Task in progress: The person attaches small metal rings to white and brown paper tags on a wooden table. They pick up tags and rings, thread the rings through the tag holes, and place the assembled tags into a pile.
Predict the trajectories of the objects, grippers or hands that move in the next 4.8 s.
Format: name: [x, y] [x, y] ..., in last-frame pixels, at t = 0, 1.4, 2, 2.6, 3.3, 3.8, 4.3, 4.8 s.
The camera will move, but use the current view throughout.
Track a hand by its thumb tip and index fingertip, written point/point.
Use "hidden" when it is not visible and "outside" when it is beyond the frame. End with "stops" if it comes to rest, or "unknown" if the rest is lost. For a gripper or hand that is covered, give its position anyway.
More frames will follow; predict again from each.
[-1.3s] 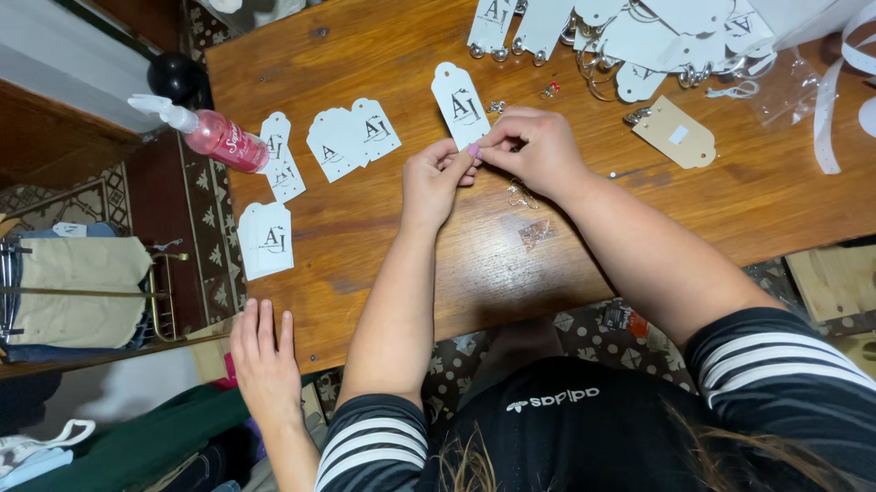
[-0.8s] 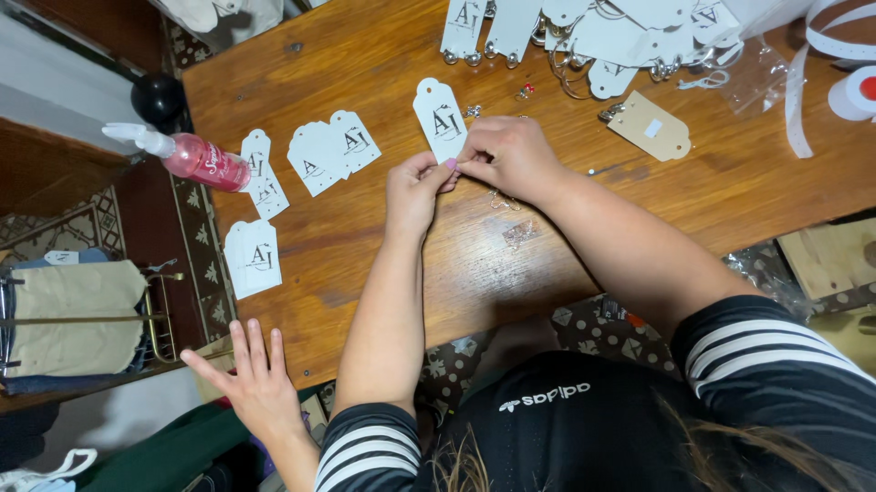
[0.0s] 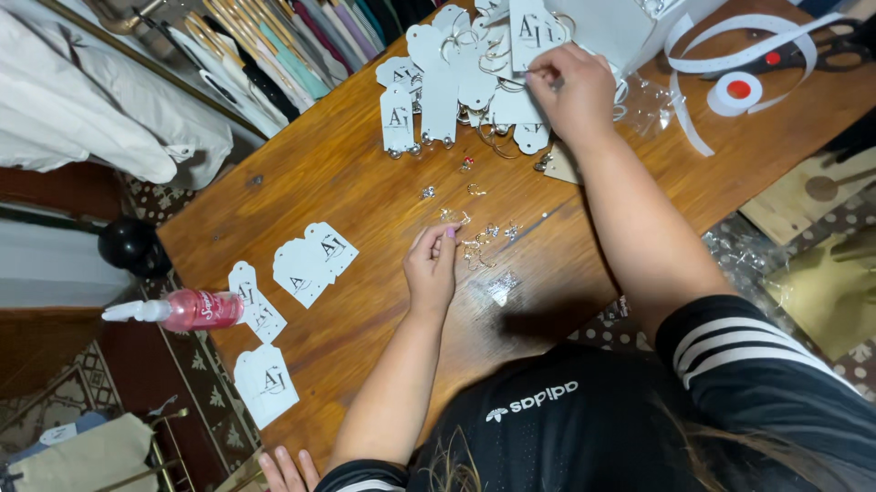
white AJ logo tag: [535, 36] [558, 105] hidden hidden hidden hidden hidden hidden
white AJ logo tag with brown back: [331, 247] [324, 247] [398, 204] [427, 226] [415, 224] [395, 196] [459, 125] [463, 107]
small silver earring: hidden [473, 183] [459, 172] [439, 202] [435, 204] [442, 186] hidden hidden
left hand: [449, 232]/[459, 227] [326, 239]/[302, 221] [393, 192]/[385, 184] [438, 209]/[439, 201] [426, 206]/[432, 202] [397, 192]/[389, 170] [444, 126]/[441, 101] [452, 110]/[413, 72]
right hand: [526, 73]/[530, 71] [465, 170]/[457, 163] [461, 179]/[456, 164] [442, 204]/[438, 200] [439, 205]/[436, 203] [447, 185]/[448, 184] [492, 130]/[493, 128] [503, 125]/[494, 123]

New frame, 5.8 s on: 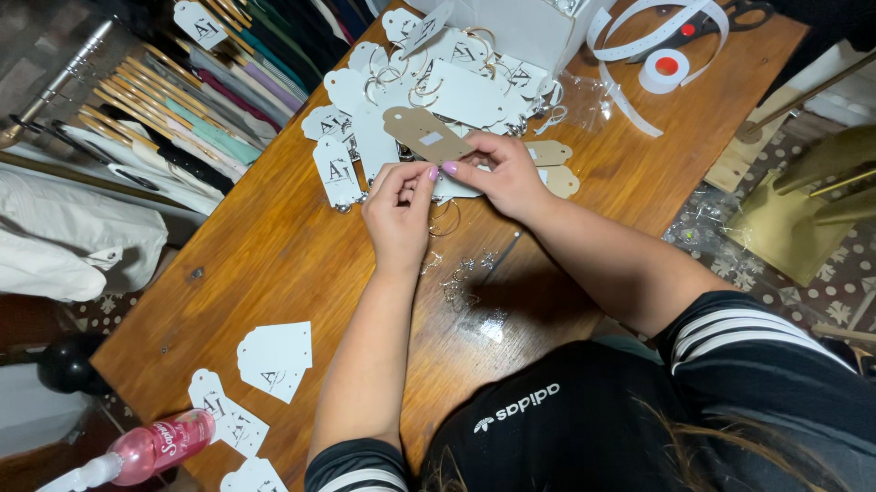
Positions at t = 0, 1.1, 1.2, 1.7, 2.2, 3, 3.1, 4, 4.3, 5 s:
white AJ logo tag with brown back: [427, 135] [410, 150] [411, 152] [426, 162] [397, 185] [447, 81] [451, 97] [440, 123] [443, 129] [438, 146]
left hand: [429, 169]/[430, 165] [437, 175]/[438, 176] [437, 175]/[440, 179] [433, 176]/[439, 178] [349, 149]/[350, 149] [383, 161]/[386, 163] [406, 167]/[407, 172] [399, 167]/[400, 170] [399, 169]/[400, 172] [404, 176]/[403, 176]
right hand: [445, 167]/[447, 160] [453, 158]/[453, 159] [451, 162]/[451, 159] [447, 164]/[448, 165] [428, 180]/[422, 165] [435, 113]/[434, 97] [432, 118]/[438, 98] [417, 159]/[418, 153] [419, 166]/[416, 161] [421, 163]/[420, 153]

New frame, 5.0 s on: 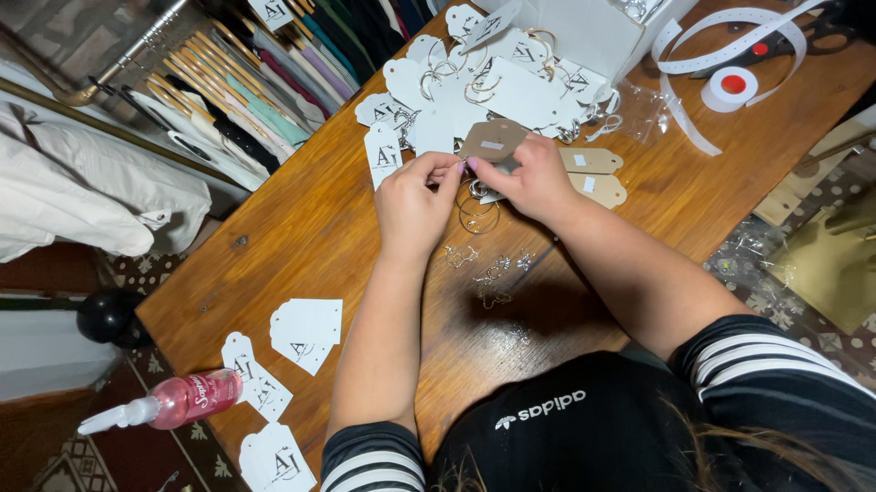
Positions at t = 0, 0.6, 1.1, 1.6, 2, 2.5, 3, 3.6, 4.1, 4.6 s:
white AJ logo tag with brown back: [493, 142] [482, 141] [476, 166] [472, 149] [426, 146] [370, 137] [382, 139] [394, 139] [431, 139] [434, 141]
small silver earring: hidden hidden [501, 262] [501, 262] [501, 262] hidden hidden [467, 238] [467, 176] [462, 180]
left hand: [456, 169]/[456, 168] [450, 166]/[451, 170] [500, 182]/[465, 156] [502, 173]/[469, 156] [439, 167]/[462, 170] [383, 151]/[416, 144] [392, 151]/[413, 141] [408, 149]/[399, 186] [443, 163]/[449, 183] [449, 165]/[454, 181]
right hand: [474, 157]/[474, 148] [466, 162]/[471, 156] [479, 167]/[479, 163] [480, 161]/[488, 161] [477, 172]/[487, 161] [505, 264]/[504, 268] [507, 268]/[503, 260] [473, 237]/[472, 236] [468, 183]/[474, 172] [466, 176]/[465, 174]

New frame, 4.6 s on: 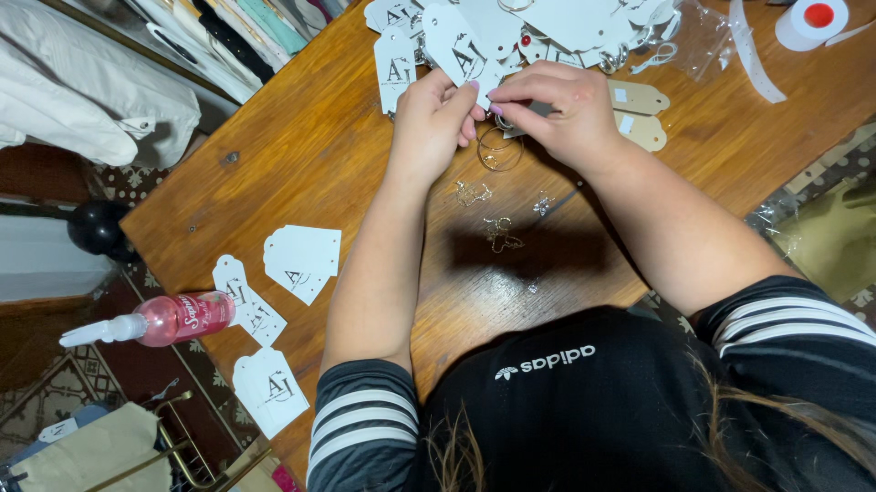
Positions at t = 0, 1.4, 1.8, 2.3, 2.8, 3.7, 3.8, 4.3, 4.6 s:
white AJ logo tag with brown back: [460, 53] [481, 26] [466, 57] [455, 104] [447, 137] [435, 114] [429, 104] [437, 106] [442, 107]
small silver earring: [489, 105] [512, 81] [504, 99] [496, 112] [497, 88] [498, 85] [498, 85] [484, 118] [484, 118]
left hand: [474, 86]/[478, 107] [500, 88]/[505, 95] [499, 91]/[503, 96] [483, 103]/[488, 110] [460, 132]/[414, 99] [432, 117]/[430, 105] [427, 107]/[429, 95] [438, 98]/[430, 60] [444, 95]/[436, 65]
right hand: [492, 101]/[492, 99] [520, 68]/[529, 60] [511, 87]/[515, 76] [500, 101]/[496, 89] [503, 95]/[504, 79] [504, 92]/[510, 73] [502, 92]/[510, 75] [485, 121]/[491, 105] [485, 120]/[491, 112]

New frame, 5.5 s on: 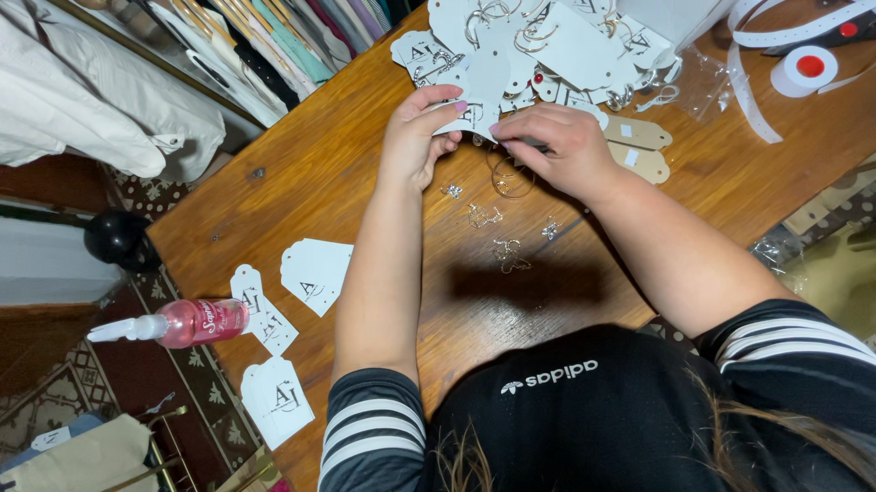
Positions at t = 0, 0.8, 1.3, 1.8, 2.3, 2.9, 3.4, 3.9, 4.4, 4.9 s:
white AJ logo tag with brown back: [463, 116] [498, 72] [489, 89] [480, 88] [479, 92] [496, 71] [514, 95] [509, 125] [497, 145] [497, 145]
left hand: [465, 105]/[458, 93] [517, 120]/[517, 117] [513, 120]/[514, 122] [507, 119]/[507, 124] [506, 123]/[502, 131] [506, 120]/[507, 126] [452, 160]/[455, 162] [432, 176]/[444, 173] [324, 266]/[286, 246] [327, 269]/[279, 243]
right hand: [501, 141]/[498, 137] [532, 96]/[551, 86] [524, 109]/[546, 104] [519, 113]/[530, 103] [514, 118]/[525, 101] [517, 114]/[523, 108] [556, 83]/[546, 84] [534, 110]/[527, 112] [509, 133]/[502, 134] [508, 139]/[500, 139]

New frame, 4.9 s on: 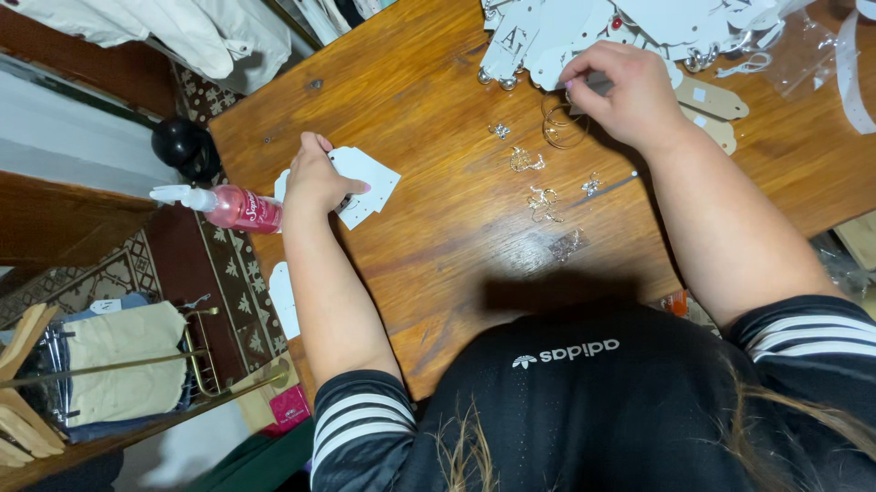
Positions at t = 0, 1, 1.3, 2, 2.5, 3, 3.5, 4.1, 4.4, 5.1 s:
wide blank white tag: [364, 179] [456, 105] [465, 114] [489, 110] [483, 108] [482, 110] [492, 127] [501, 141] [499, 138] [482, 123]
small gold earring: [524, 160] [524, 160] [522, 158] [511, 145] [509, 143] [504, 140] [505, 152] [508, 167] [510, 162] [533, 136]
left hand: [367, 190]/[327, 155] [476, 122]/[475, 132] [483, 132]/[471, 125] [502, 149]/[508, 131] [500, 145]/[507, 131] [501, 144]/[502, 135] [502, 156]/[501, 153] [511, 170]/[509, 167] [511, 166]/[512, 162] [494, 144]/[491, 151]
right hand: [574, 82]/[566, 80] [526, 149]/[529, 140] [526, 156]/[531, 147] [515, 152]/[512, 137] [512, 139]/[510, 129] [508, 138]/[499, 132] [510, 156]/[506, 151] [514, 172]/[512, 165] [512, 163]/[514, 162] [536, 113]/[531, 112]

